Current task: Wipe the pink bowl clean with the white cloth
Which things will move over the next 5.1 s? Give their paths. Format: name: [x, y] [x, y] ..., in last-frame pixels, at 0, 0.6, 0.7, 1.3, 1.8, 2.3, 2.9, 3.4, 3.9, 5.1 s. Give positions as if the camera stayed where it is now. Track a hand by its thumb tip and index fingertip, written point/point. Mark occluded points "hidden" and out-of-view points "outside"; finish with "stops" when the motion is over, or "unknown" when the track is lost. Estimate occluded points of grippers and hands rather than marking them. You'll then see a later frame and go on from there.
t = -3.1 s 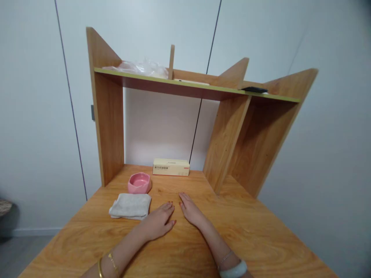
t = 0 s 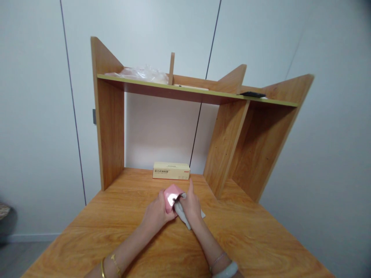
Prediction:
left hand: [175, 210]/[166, 197] [172, 208]/[165, 197] [172, 207]/[164, 197] [171, 207]/[164, 197] [169, 208]/[163, 200] [172, 205]/[164, 189] [167, 207]/[163, 191] [170, 210]/[165, 190] unknown

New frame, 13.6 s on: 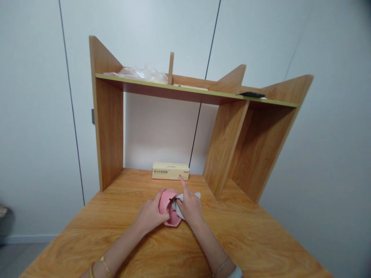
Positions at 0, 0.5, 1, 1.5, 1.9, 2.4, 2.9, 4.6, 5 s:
pink bowl: [170, 206] [171, 197] [169, 203] [169, 206] [168, 205] [171, 205] [164, 204] [199, 196] [200, 196]
white cloth: [182, 205] [184, 209] [183, 209] [182, 207] [184, 210] [184, 210] [191, 208] [164, 242] [164, 244]
left hand: [166, 212]/[165, 191] [171, 207]/[160, 186] [167, 210]/[165, 191] [167, 208]/[167, 191] [170, 208]/[164, 188] [169, 215]/[169, 190] [159, 199]/[159, 192] [161, 205]/[164, 204] [160, 207]/[164, 205]
right hand: [180, 199]/[183, 179] [184, 198]/[189, 182] [181, 197]/[188, 179] [180, 199]/[184, 179] [182, 199]/[184, 182] [182, 199]/[187, 180] [191, 196]/[192, 193] [207, 191]/[207, 194] [175, 226]/[174, 224]

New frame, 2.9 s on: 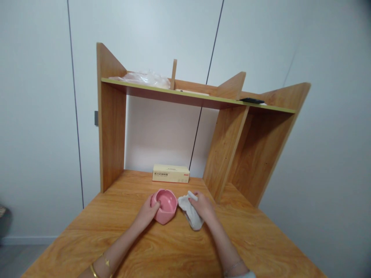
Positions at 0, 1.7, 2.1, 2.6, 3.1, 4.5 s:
pink bowl: [165, 206] [200, 199] stops
white cloth: [191, 212] [163, 246] [163, 247] [195, 262] [209, 262] [193, 249]
left hand: [159, 201]/[159, 194] [161, 208]/[164, 206] [161, 210]/[164, 208] [167, 216]/[170, 215] [174, 228]/[174, 226] [175, 235]/[185, 236]
right hand: [191, 199]/[193, 196] [207, 194]/[207, 197] [176, 229]/[174, 227] [223, 262]/[225, 257] [246, 248]/[240, 246] [192, 217]/[192, 209]

